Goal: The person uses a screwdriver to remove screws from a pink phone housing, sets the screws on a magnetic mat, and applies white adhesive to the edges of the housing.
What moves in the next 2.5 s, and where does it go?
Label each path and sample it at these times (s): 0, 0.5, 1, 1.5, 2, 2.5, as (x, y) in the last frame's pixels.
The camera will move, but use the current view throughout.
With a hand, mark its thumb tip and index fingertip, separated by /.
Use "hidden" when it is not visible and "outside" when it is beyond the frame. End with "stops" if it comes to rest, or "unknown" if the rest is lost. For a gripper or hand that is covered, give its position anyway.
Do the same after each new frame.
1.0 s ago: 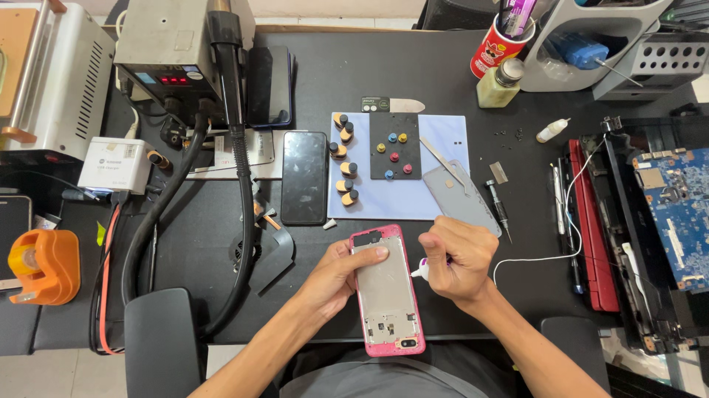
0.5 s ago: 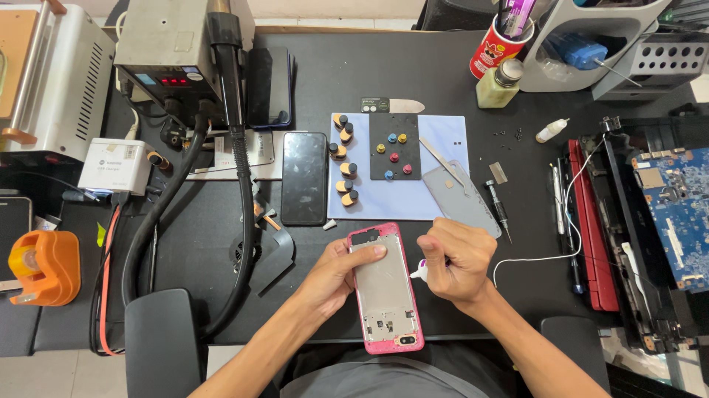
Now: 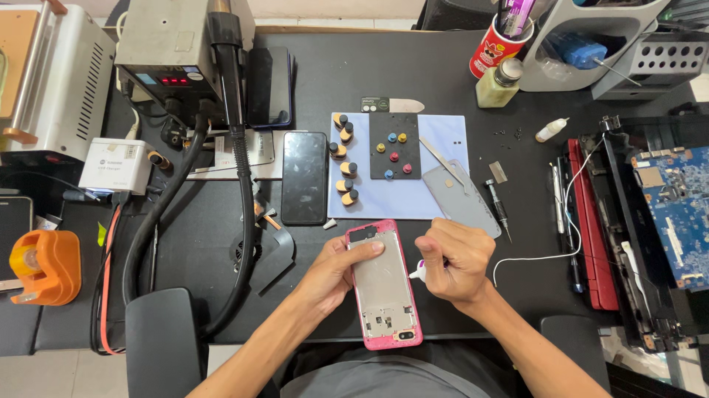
left hand: (377, 246)/(383, 244) (376, 244)/(382, 242) (374, 241)/(381, 240) (372, 238)/(378, 237) stops

